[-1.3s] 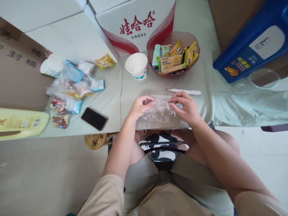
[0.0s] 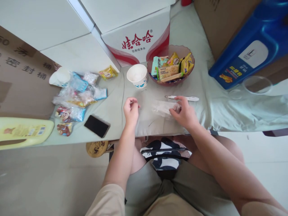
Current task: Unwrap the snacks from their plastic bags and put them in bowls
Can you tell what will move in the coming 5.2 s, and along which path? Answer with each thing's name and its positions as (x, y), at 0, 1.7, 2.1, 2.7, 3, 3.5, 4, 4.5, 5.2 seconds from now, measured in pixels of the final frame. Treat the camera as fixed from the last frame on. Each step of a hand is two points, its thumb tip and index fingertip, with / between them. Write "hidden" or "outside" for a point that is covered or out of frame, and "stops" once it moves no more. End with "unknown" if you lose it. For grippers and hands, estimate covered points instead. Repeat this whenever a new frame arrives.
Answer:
yellow snack packet: (108, 73) (108, 73) (112, 74) (141, 107) (151, 112) (161, 100) (155, 97) (150, 101) (146, 100)
clear plastic bag: (109, 72) (109, 72) (112, 73) (143, 102) (153, 105) (163, 98) (156, 97) (151, 100) (147, 100)
right hand: (170, 110)/(172, 104) (166, 110)/(164, 113) (163, 112)/(162, 115) (181, 101)/(179, 93) (163, 109)/(163, 100) (171, 101)/(168, 92) (158, 116)/(159, 96) (186, 100)/(184, 97) (185, 99)/(182, 95)

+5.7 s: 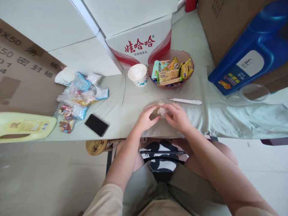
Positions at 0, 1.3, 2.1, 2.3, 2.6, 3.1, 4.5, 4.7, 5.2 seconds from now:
yellow snack packet: (160, 111) (162, 112) (163, 118) (178, 62) (173, 55) stops
clear plastic bag: (162, 111) (154, 116) (105, 123) (105, 118) (104, 117) (128, 140) (145, 121) (143, 123) (148, 124)
left hand: (159, 118)/(159, 108) (150, 114)/(152, 112) (96, 113)/(96, 113) (109, 109)/(110, 112) (111, 105)/(118, 110) (124, 113)/(131, 113) (125, 105)/(120, 105) (122, 106)/(118, 106) (128, 113)/(127, 114)
right hand: (166, 114)/(160, 108) (162, 114)/(165, 105) (157, 121)/(160, 114) (168, 72)/(168, 64) (158, 77)/(157, 71) (149, 125)/(154, 111) (175, 105)/(179, 97) (178, 105)/(179, 102) (181, 108)/(181, 111)

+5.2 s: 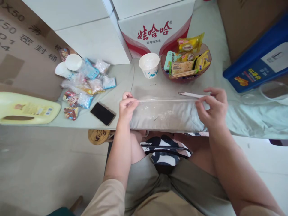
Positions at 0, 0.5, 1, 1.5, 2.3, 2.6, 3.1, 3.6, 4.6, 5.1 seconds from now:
clear plastic bag: (166, 111) (163, 124) (164, 111) (171, 106) (166, 109) (169, 109) (169, 109) (168, 102) (139, 74) hidden
left hand: (139, 101)/(136, 103) (153, 99)/(151, 104) (144, 92)/(163, 98) (156, 102)/(155, 105) (160, 104)/(154, 92) (163, 104)/(160, 103) (155, 101)/(153, 103) (158, 104)/(150, 95) (142, 77)/(138, 79) (150, 68)/(150, 67)
right hand: (196, 100)/(194, 104) (193, 101)/(185, 98) (166, 111)/(169, 116) unknown

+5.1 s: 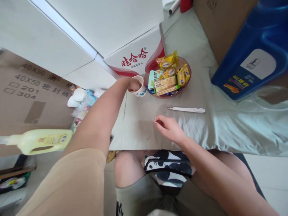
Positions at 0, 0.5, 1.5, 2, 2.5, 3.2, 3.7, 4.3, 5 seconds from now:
blue snack packet: (107, 108) (107, 108) (160, 129) (160, 128) (153, 121) (145, 112) (140, 109) (155, 122) (161, 124)
clear plastic bag: (106, 108) (106, 108) (160, 128) (160, 128) (155, 123) (147, 113) (140, 110) (152, 122) (149, 125)
white utility knife: (187, 109) (187, 109) (187, 109) (187, 109) (187, 109) (186, 110) (164, 125) (181, 110) (181, 110)
left hand: (139, 88)/(140, 87) (112, 114)/(111, 113) (157, 126)/(156, 121) (152, 122)/(154, 121) (154, 124)/(150, 119) (148, 118)/(140, 109) (144, 115)/(132, 108) (141, 116)/(142, 115) (143, 120)/(139, 115)
right hand: (156, 124)/(155, 126) (153, 135)/(154, 136) (167, 126)/(160, 122) (165, 134)/(163, 134) (162, 140)/(157, 134) (186, 112)/(185, 108) (163, 127)/(164, 130) (162, 129)/(157, 117) (168, 124)/(165, 118)

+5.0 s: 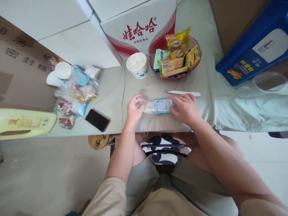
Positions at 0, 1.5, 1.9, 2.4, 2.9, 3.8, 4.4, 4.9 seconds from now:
blue snack packet: (163, 106) (173, 106) (194, 55) (172, 66) stops
clear plastic bag: (152, 107) (156, 116) (161, 113) (140, 118) (165, 112) (161, 123) (155, 147) (164, 120)
left hand: (145, 102)/(141, 97) (149, 102)/(151, 100) (147, 101)/(151, 100) (145, 99)/(145, 103) (139, 104)/(140, 107) (138, 117)/(134, 117) (151, 113)/(157, 112) (159, 113)/(162, 108)
right hand: (172, 105)/(168, 101) (169, 109)/(165, 103) (187, 66)/(187, 57) (188, 99)/(191, 92) (182, 111)/(200, 95) (190, 121)/(193, 123) (158, 144)/(160, 142) (172, 115)/(171, 109)

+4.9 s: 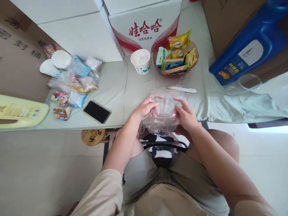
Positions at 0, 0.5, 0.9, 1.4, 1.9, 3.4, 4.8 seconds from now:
clear plastic bag: (165, 111) (165, 110) (168, 113) (165, 109) (168, 100) hidden hidden
yellow-orange snack in clear bag: (87, 85) (87, 85) (87, 85) (87, 85) (87, 85) hidden (87, 73)
left hand: (161, 104)/(163, 101) (156, 101)/(156, 105) (163, 107)/(163, 100) (152, 100)/(152, 102) (171, 109)/(169, 98) (143, 48)/(142, 49) (88, 81)/(88, 69)
right hand: (173, 105)/(171, 101) (183, 103)/(181, 100) (176, 106)/(183, 92) (181, 106)/(176, 109) (169, 109)/(173, 111) (170, 104)/(166, 107) (166, 114)/(164, 116)

